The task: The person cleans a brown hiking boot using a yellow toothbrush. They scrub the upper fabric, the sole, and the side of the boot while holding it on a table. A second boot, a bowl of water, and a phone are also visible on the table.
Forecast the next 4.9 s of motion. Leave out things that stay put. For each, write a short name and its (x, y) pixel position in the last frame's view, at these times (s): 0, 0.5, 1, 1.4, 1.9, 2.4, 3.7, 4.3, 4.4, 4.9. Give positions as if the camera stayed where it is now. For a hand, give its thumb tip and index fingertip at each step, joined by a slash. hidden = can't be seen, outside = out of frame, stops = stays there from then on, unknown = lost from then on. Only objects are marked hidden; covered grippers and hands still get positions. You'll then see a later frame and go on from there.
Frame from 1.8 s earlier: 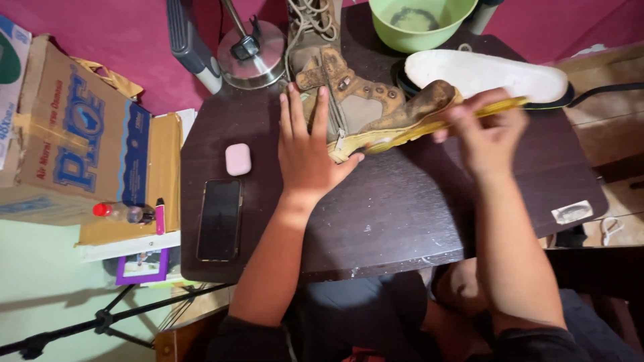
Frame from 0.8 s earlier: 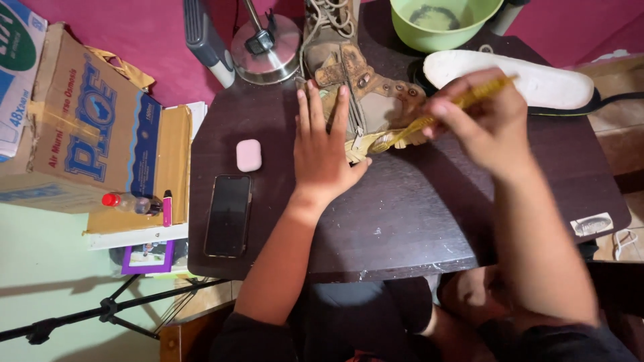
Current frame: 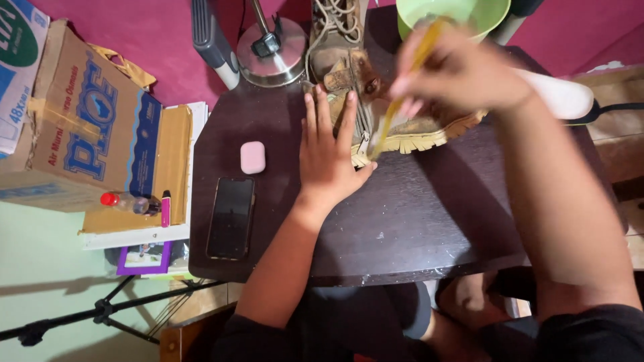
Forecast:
yellow toothbrush: (402, 88) (489, 73) (458, 115) (442, 127) (476, 127) (461, 166) (496, 151) (431, 119) (439, 119) (449, 116)
right hand: (391, 98)/(399, 94) (476, 71)/(489, 74) (457, 110)/(475, 105) (440, 115)/(454, 116) (466, 132)/(476, 122) (442, 173)/(446, 165) (480, 158)/(483, 150) (422, 133)/(417, 124) (433, 134)/(423, 122) (446, 131)/(434, 115)

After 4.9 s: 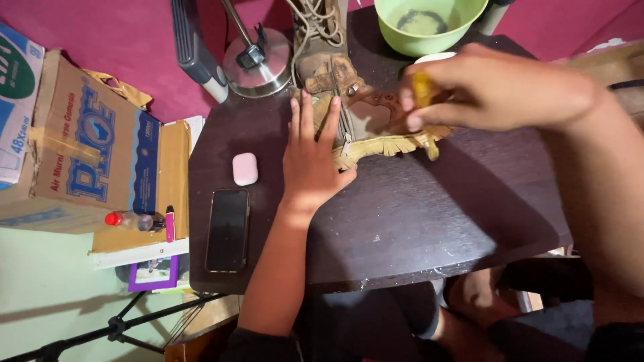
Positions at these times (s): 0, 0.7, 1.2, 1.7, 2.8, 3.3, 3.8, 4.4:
brown hiking boot with side zipper: (376, 119) (372, 120) (348, 131) (349, 126) (350, 126) (349, 128) (348, 130) (355, 131)
yellow toothbrush: (426, 113) (545, 86) (533, 94) (400, 97) (412, 113) (549, 97) (491, 98) (503, 98)
left hand: (355, 168)/(337, 101) (366, 165)/(331, 103) (329, 170)/(318, 102) (359, 168)/(316, 97) (359, 167)/(317, 96) (354, 167)/(316, 99) (348, 147)/(315, 102) (371, 173)/(322, 97)
right hand: (424, 128)/(411, 113) (552, 59)/(524, 75) (560, 53)/(524, 77) (366, 76)/(398, 77) (383, 103)/(405, 102) (611, 34)/(572, 73) (531, 44)/(504, 79) (548, 45)/(503, 89)

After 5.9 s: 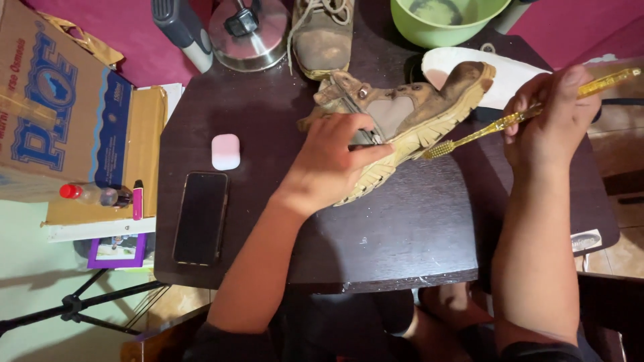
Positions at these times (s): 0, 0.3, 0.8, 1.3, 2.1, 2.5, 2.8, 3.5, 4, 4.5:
yellow toothbrush: (529, 113) (530, 111) (541, 111) (543, 110) (525, 115) (531, 112) (536, 112) (536, 110) (458, 130) (569, 91)
left hand: (360, 154)/(389, 140) (363, 150)/(363, 145) (367, 162)/(382, 145) (388, 166)/(396, 147) (367, 155)/(370, 145) (374, 160)/(375, 147) (365, 171)/(387, 157) (373, 139)/(383, 132) (359, 133)/(365, 129) (365, 134)/(343, 127)
right hand: (576, 67)/(542, 100) (579, 68)/(546, 101) (599, 66)/(553, 96) (605, 67)/(553, 95) (581, 71)/(541, 96) (590, 73)/(547, 95) (600, 72)/(551, 93) (598, 71)/(554, 80) (464, 108)/(471, 105) (557, 70)/(575, 74)

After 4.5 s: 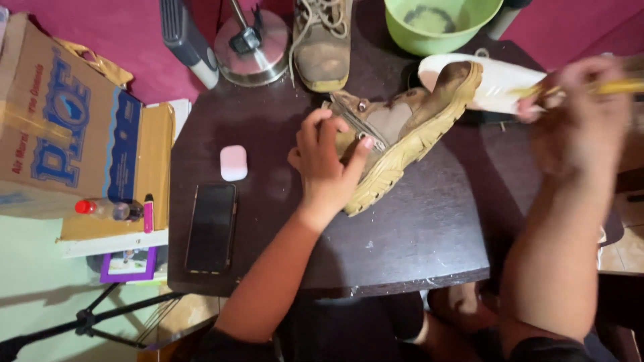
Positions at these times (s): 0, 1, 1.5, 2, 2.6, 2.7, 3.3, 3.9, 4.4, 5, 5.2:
yellow toothbrush: (563, 93) (480, 124) (465, 123) (478, 123) (479, 125) (443, 145) (451, 144) (500, 110) (518, 106) (550, 88) (595, 70)
left hand: (368, 141)/(347, 135) (375, 140)/(345, 106) (378, 139)/(347, 105) (378, 136)/(348, 102) (379, 142)/(349, 104) (378, 144)/(347, 105) (380, 143)/(348, 103) (370, 134)/(348, 103) (374, 132)/(349, 102) stops
right hand: (550, 74)/(568, 76) (492, 107)/(511, 93) (452, 126)/(466, 120) (476, 117)/(496, 110) (477, 126)/(493, 107) (448, 140)/(464, 125) (446, 144)/(469, 130) (492, 109)/(515, 96) (515, 102)/(537, 90) (534, 89)/(578, 80) outside

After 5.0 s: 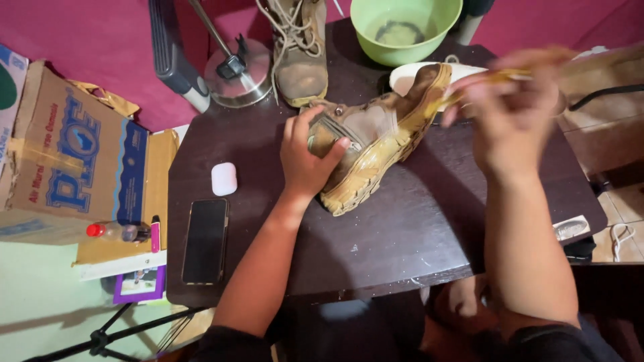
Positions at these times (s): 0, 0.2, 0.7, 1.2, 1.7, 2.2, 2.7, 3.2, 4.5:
yellow toothbrush: (493, 78) (524, 58) (395, 89) (406, 70) (394, 104) (444, 102) (434, 109) (389, 152) (421, 138)
left hand: (346, 138)/(324, 109) (346, 138)/(323, 107) (353, 144)/(323, 109) (359, 146)/(322, 110) (358, 145)/(323, 109) (349, 140)/(323, 111) stops
right hand: (480, 81)/(516, 69) (580, 68)/(588, 54) (380, 77)/(387, 77) (391, 55)/(398, 55) (396, 65)/(402, 63) (442, 82)/(458, 78) (440, 90)/(456, 84) (388, 126)/(410, 128) (412, 109)/(428, 120)

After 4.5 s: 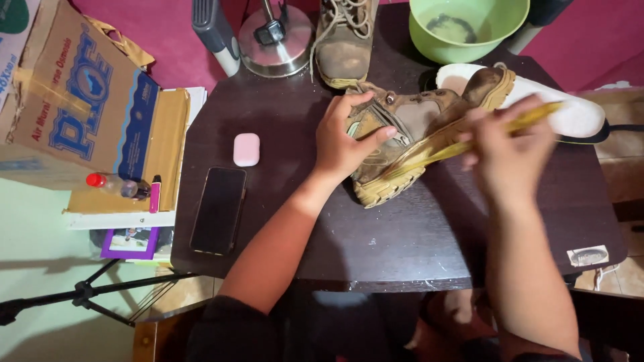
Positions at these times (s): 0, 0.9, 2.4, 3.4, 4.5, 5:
yellow toothbrush: (471, 143) (427, 172) (484, 126) (575, 99) (589, 99) (591, 111)
right hand: (468, 111)/(483, 125) (435, 153)/(442, 159) (524, 96)/(539, 89) (624, 81)/(631, 87) (637, 80)/outside outside

